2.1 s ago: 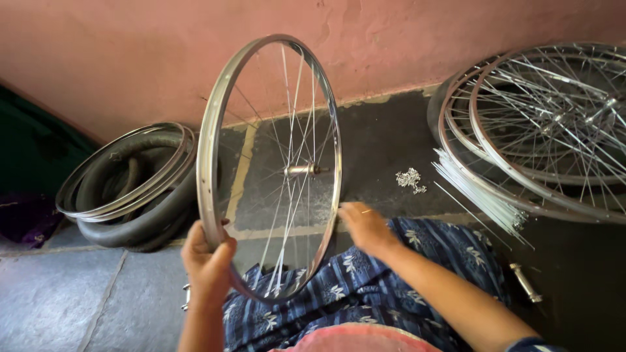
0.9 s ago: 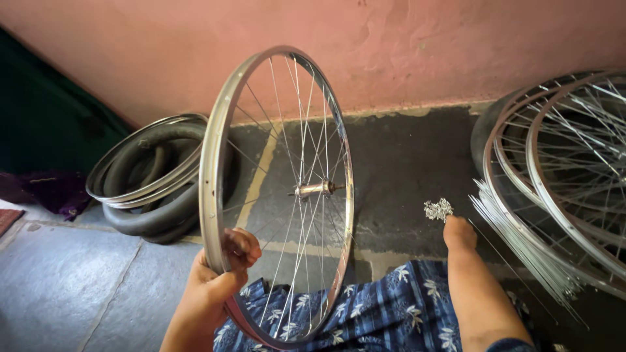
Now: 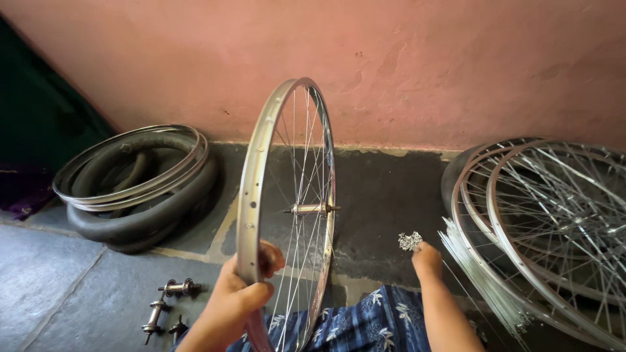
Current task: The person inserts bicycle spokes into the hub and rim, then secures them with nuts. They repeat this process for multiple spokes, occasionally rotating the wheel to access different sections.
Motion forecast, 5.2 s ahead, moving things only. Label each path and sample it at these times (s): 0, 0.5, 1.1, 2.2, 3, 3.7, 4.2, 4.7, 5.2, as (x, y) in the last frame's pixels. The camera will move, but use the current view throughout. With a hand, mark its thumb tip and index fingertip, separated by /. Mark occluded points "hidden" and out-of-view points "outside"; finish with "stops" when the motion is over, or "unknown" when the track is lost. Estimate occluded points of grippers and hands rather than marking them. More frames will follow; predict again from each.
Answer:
silver spoked bicycle wheel: (291, 210) (297, 220) (286, 213) (295, 218) (289, 221) (287, 221) (285, 223) (291, 220) (289, 220)
small metal spoke nut: hidden outside outside (361, 280) hidden hidden hidden hidden hidden
left hand: (265, 291)/(273, 265) (321, 297)/(319, 274) (297, 276)/(310, 265) (333, 260)/(338, 258) (336, 260)/(340, 255) (330, 261)/(342, 257) (334, 262)/(336, 257) (334, 262)/(343, 267) (331, 266)/(343, 260)
right hand: (414, 245)/(413, 242) outside outside/(320, 347) (365, 287)/(366, 274) (334, 279)/(327, 268) (342, 294)/(331, 268) (333, 273)/(332, 266) (340, 318)/(362, 303) (341, 318)/(357, 309)

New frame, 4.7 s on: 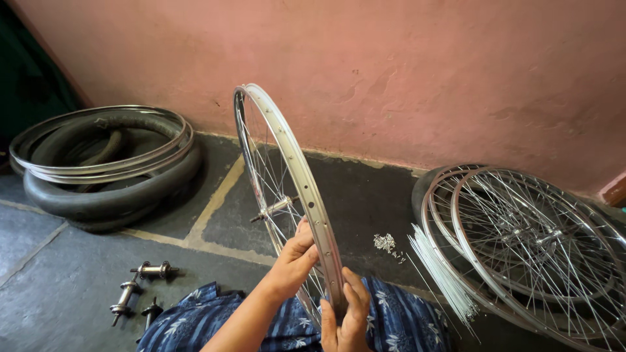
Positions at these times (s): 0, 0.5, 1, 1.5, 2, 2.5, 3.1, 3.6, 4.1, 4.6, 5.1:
silver spoked bicycle wheel: (287, 206) (285, 207) (279, 209) (268, 204) (277, 206) (287, 203) (251, 199) (260, 200) (260, 194) (262, 200) (277, 200)
left hand: (325, 247)/(332, 253) (322, 250)/(332, 246) (321, 253)/(328, 259) (309, 257)/(317, 264) (315, 255)/(321, 251) (311, 235)/(322, 231) (226, 263)/(214, 208) (205, 281)/(201, 219) (194, 253)/(195, 197) (204, 280)/(201, 225) (221, 280)/(212, 228)
right hand: (323, 302)/(347, 284) (323, 303)/(342, 291) (318, 298)/(334, 290) (310, 312)/(326, 297) (314, 310)/(330, 293) (315, 304)/(339, 280) outside/(248, 321) (294, 275)/(290, 257) (287, 261)/(277, 251) (265, 192)/(256, 175) (266, 190)/(259, 173)

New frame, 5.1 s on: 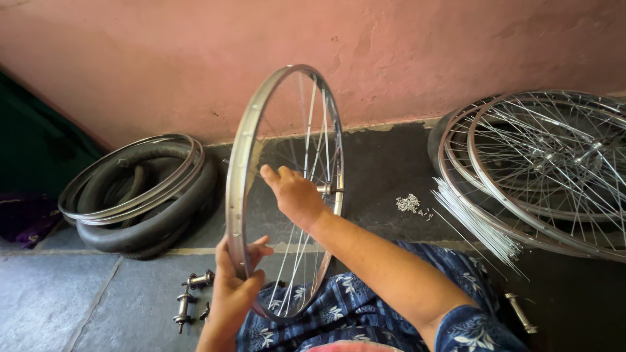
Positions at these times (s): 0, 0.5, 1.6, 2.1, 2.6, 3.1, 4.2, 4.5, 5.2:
silver spoked bicycle wheel: (291, 191) (293, 192) (300, 189) (297, 191) (308, 189) (300, 185) (271, 185) stops
left hand: (259, 275)/(238, 231) (264, 284)/(246, 247) (289, 302)/(268, 286) (285, 225)/(251, 193) (297, 228)/(282, 197) (281, 260)/(267, 211) (211, 272)/(201, 221) (212, 275)/(204, 223) (216, 280)/(207, 228)
right hand: (279, 183)/(267, 169) (300, 171)/(307, 169) (263, 205)/(281, 202) (284, 239)/(295, 233) (292, 200)/(289, 198) (346, 208)/(345, 201) (420, 215)/(419, 214) (422, 204)/(422, 210) (323, 225)/(315, 206)

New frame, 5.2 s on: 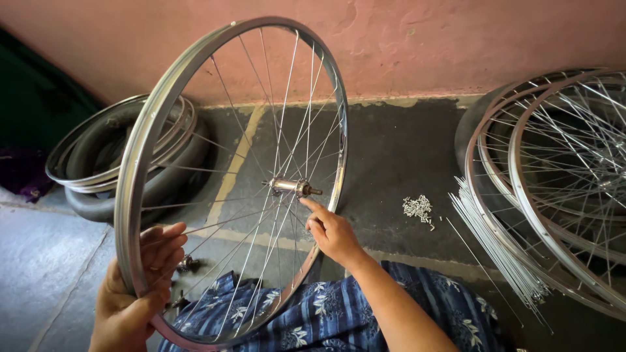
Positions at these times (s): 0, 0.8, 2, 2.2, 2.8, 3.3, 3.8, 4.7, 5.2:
silver spoked bicycle wheel: (245, 184) (247, 185) (249, 185) (242, 183) (227, 176) (230, 176) stops
left hand: (164, 292)/(160, 228) (169, 299)/(165, 233) (170, 295)/(165, 233) (152, 291)/(152, 231) (125, 285)/(121, 223) (128, 291)/(127, 228) (130, 295)/(129, 231) (132, 300)/(133, 237) (131, 301)/(134, 238)
right hand: (311, 221)/(304, 199) (310, 227)/(303, 197) (309, 227)/(305, 195) (310, 222)/(307, 198) (301, 230)/(291, 206) stops

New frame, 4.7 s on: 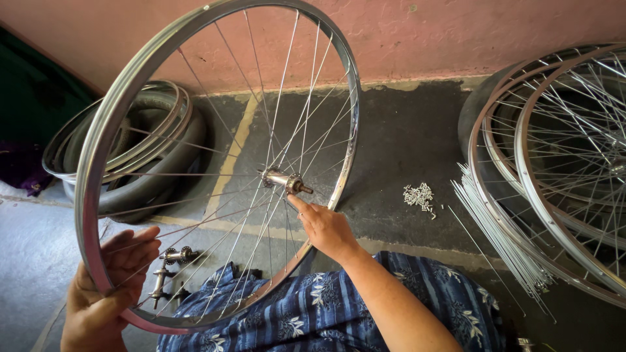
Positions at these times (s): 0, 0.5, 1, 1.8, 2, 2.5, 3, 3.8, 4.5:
silver spoked bicycle wheel: (227, 169) (227, 169) (228, 169) (275, 177) (280, 178) (289, 174) (283, 182) (269, 194) (266, 194)
small metal spoke nut: hidden hidden hidden hidden hidden (338, 311) (362, 314) hidden hidden
left hand: (130, 294)/(128, 231) (129, 295)/(129, 232) (130, 300)/(132, 238) (305, 258)/(284, 210) (296, 273)/(302, 220) (324, 217)/(330, 220) (321, 219)/(330, 218) (321, 217)/(327, 211) (325, 215)/(331, 207)
right hand: (300, 217)/(292, 195) (300, 220)/(289, 192) (298, 218)/(290, 186) (317, 336)/(321, 324) (328, 327)/(333, 315) (341, 320)/(344, 311) (368, 315)/(373, 307) (320, 235)/(312, 227) (313, 247)/(303, 236)

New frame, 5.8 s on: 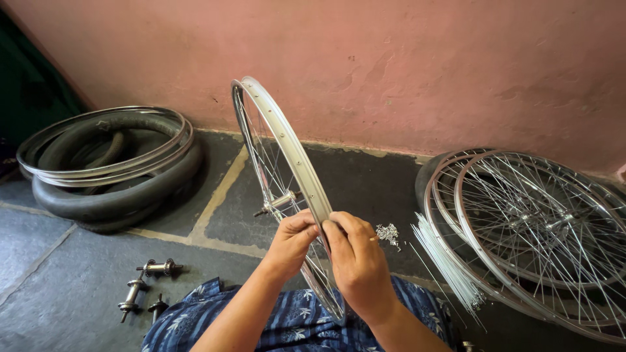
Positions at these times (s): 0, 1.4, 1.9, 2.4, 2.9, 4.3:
right hand: (327, 236)/(327, 219) (335, 228)/(337, 219) (338, 226)/(337, 215) (337, 233)/(337, 221) (335, 241)/(331, 226) (338, 245)/(328, 227)

